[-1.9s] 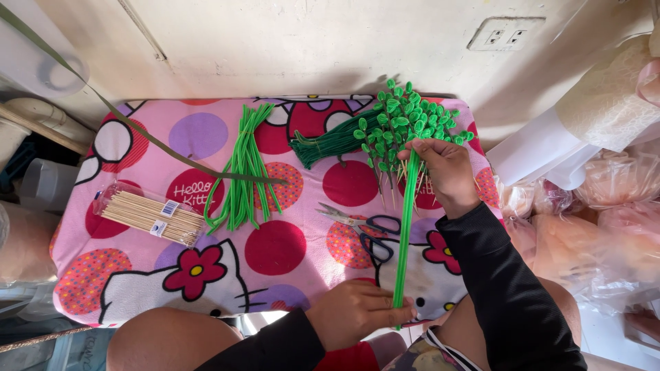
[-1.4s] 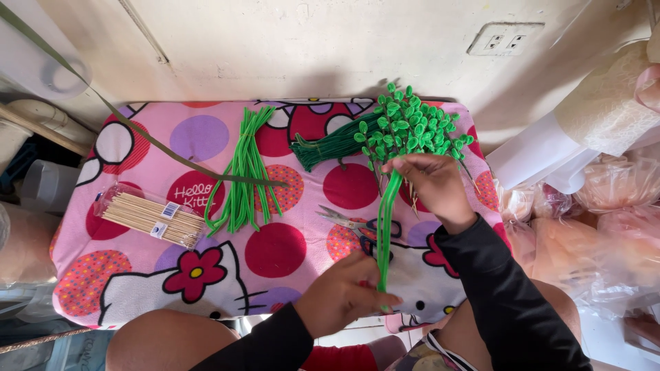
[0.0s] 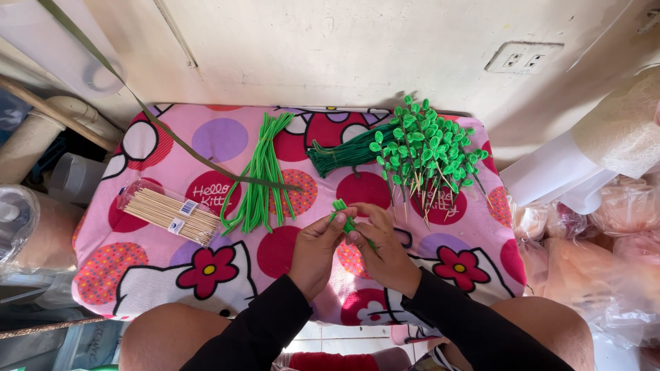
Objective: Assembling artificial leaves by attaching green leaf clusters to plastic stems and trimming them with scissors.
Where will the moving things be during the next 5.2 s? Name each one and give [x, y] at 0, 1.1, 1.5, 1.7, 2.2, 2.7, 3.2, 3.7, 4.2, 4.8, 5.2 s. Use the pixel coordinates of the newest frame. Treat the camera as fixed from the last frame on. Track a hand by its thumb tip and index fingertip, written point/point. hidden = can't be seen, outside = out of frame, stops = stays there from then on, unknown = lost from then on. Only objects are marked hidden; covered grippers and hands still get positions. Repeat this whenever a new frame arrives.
small bunch of green pipe cleaners: [351, 224] [347, 224] [345, 224] [343, 229] [356, 241] [357, 242] [345, 235] [341, 234] [343, 237] [350, 264] [354, 267]
left hand: [345, 215]/[353, 207] [330, 219]/[327, 198] [346, 223]/[358, 209] [340, 222]/[355, 219] [344, 224]/[356, 226] [353, 229]/[367, 234] [331, 223]/[343, 218] [340, 229]/[356, 228] [345, 235]/[361, 232] [346, 234]/[357, 246] [354, 240]/[362, 252]
right hand: [352, 229]/[347, 240] [355, 228]/[356, 255] [355, 229]/[356, 255] [349, 232]/[353, 256] [369, 219]/[369, 238] [362, 226]/[366, 248] [355, 229]/[353, 251] [348, 241]/[347, 263] [348, 245]/[334, 258] [360, 233]/[353, 215] [358, 236]/[347, 226]

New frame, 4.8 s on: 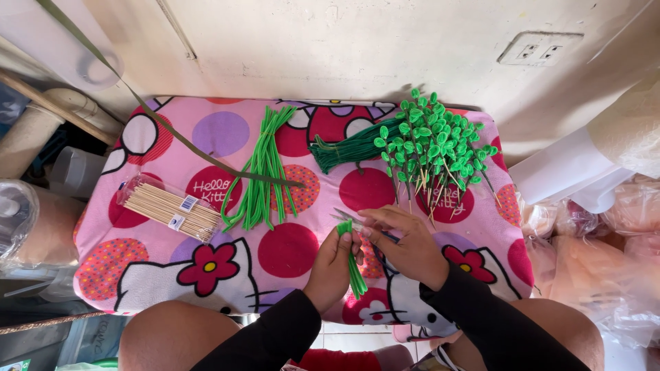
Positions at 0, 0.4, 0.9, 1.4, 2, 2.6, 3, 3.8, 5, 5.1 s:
small bunch of green pipe cleaners: [352, 263] [356, 266] [355, 276] [331, 245] [331, 237] [337, 237] [328, 233] [346, 223] [313, 221] [308, 218]
dark-handled scissors: [367, 229] [367, 229] [367, 229] [367, 229] [367, 229] [367, 229] [367, 229] [367, 229] [374, 254] [377, 240]
left hand: [349, 232]/[359, 244] [356, 239]/[364, 251] [366, 252]/[374, 265] [314, 211]/[324, 216] [314, 209]/[327, 217] [332, 219]/[347, 223] [314, 211]/[326, 216] [319, 202]/[292, 169] [305, 195]/[321, 215] [299, 192]/[317, 211]
right hand: [363, 232]/[356, 213] [361, 235]/[349, 225] [369, 244]/[356, 238] [355, 273]/[349, 243] [346, 249]/[334, 229] [340, 239]/[331, 260] [341, 252]/[344, 272] [362, 232]/[380, 258] [384, 264]/[380, 258] [382, 262]/[383, 251]

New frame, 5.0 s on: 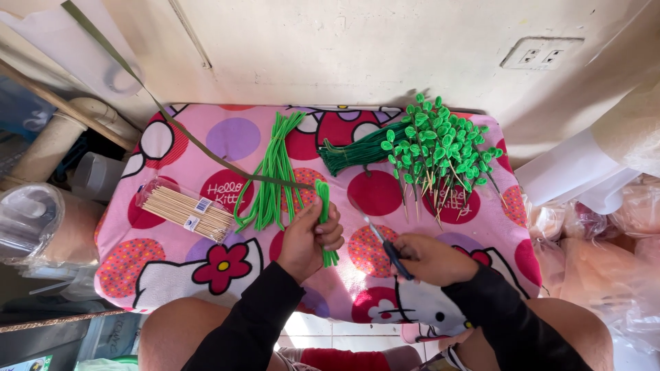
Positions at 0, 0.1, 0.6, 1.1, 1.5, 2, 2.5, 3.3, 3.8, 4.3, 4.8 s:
small bunch of green pipe cleaners: [326, 222] [319, 218] [325, 221] [344, 227] [338, 225] [375, 224] [384, 230] [364, 217] [367, 231] [367, 232] [377, 236]
dark-handled scissors: [388, 247] [393, 230] [373, 243] [381, 241] [375, 240] [390, 230] [396, 234] [402, 217] [388, 220] [394, 221] [394, 221]
left hand: [318, 197]/[333, 216] [313, 193]/[330, 212] [331, 203]/[329, 224] [345, 215]/[343, 239] [342, 213]/[342, 235] [368, 237]/[376, 251] [372, 249]/[377, 265] [366, 228]/[359, 237] [348, 241]/[357, 235] [349, 234]/[355, 230] [355, 220]/[360, 208]
right hand: [394, 265]/[391, 259] [393, 261]/[393, 252] [405, 270]/[389, 280] [403, 267]/[386, 276] [400, 271]/[385, 279] [425, 272]/[373, 271] [421, 284]/[375, 279] [407, 242]/[422, 243] [389, 233]/[385, 219] [394, 226]/[391, 222] [417, 226]/[413, 221]

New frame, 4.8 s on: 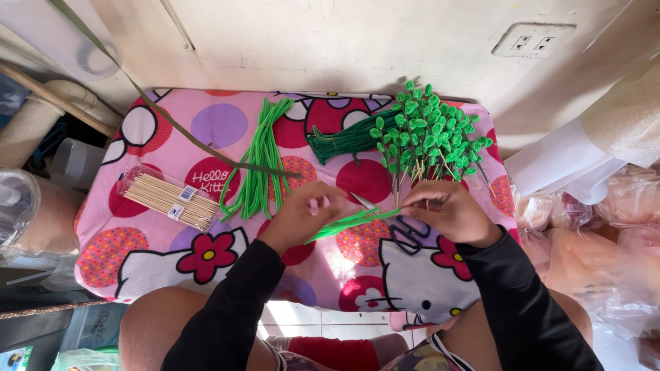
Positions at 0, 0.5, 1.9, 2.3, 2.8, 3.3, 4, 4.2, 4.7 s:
short green pipe cleaner piece: [379, 215] [371, 238] [368, 215] [367, 216] [369, 222] [370, 220] [356, 219] [355, 220] [362, 213]
left hand: [340, 208]/[346, 195] [372, 242]/[374, 234] [359, 214]/[360, 209] [356, 216]/[359, 213] [360, 227]/[363, 219] [344, 223]/[347, 221] [352, 229]/[355, 227] [349, 226]/[351, 224] [352, 234]/[356, 229]
right hand: [403, 213]/[399, 208] [381, 231]/[377, 232] [371, 218]/[363, 213] [372, 220]/[366, 216] [376, 225]/[365, 218] [399, 230]/[399, 219] [363, 229]/[360, 227] [365, 223]/[363, 221] [369, 227]/[362, 226]

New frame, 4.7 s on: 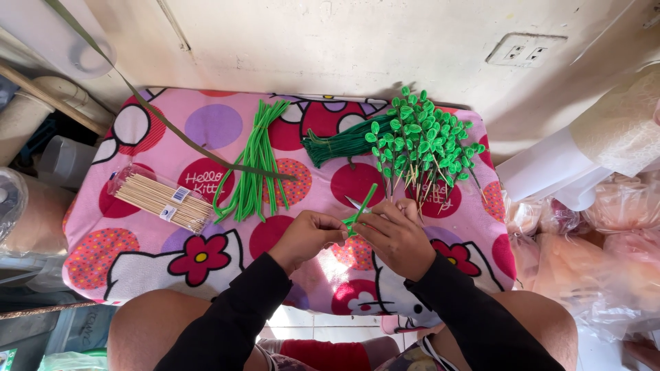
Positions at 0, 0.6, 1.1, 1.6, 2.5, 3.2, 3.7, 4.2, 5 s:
short green pipe cleaner piece: [356, 216] [357, 239] [362, 228] [364, 219] [358, 226] [365, 215] [366, 220] [357, 224] [352, 223]
left hand: [346, 236]/[349, 232] [349, 233]/[354, 231] [347, 241]/[351, 239] [362, 228]/[362, 220] [359, 238]/[361, 231] [360, 228]/[354, 210] [354, 225]/[356, 220] [355, 231]/[352, 230] [359, 231]/[357, 221]
right hand: [363, 231]/[356, 229] [360, 232]/[352, 240] [360, 240]/[354, 236] [358, 228]/[357, 228] [361, 232]/[358, 233] [375, 212]/[372, 211] [360, 225]/[354, 227] [360, 228]/[359, 227] [356, 224]/[355, 228]

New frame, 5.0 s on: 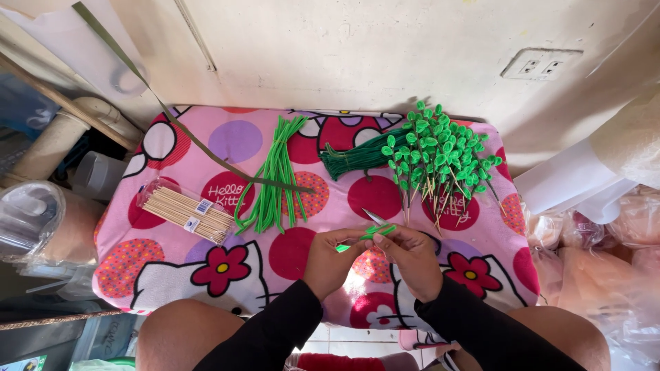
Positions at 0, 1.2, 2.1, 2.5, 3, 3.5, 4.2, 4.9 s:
short green pipe cleaner piece: [369, 235] [369, 235] [367, 230] [366, 233] [371, 245] [387, 275] stops
short green pipe cleaner piece: hidden hidden hidden hidden hidden hidden [371, 229] [371, 245]
left hand: [377, 242]/[375, 233] [367, 239]/[372, 230] [368, 236]/[370, 231] [371, 238]/[372, 232] [362, 249]/[367, 244] [333, 234]/[336, 233] [365, 235]/[371, 227] [360, 218]/[360, 216]
right hand: [374, 236]/[372, 240] [374, 236]/[375, 244] [374, 230]/[369, 221] [374, 238]/[370, 233] [384, 250]/[395, 256] [384, 231]/[380, 226] [382, 232]/[377, 231] [365, 230]/[361, 226]

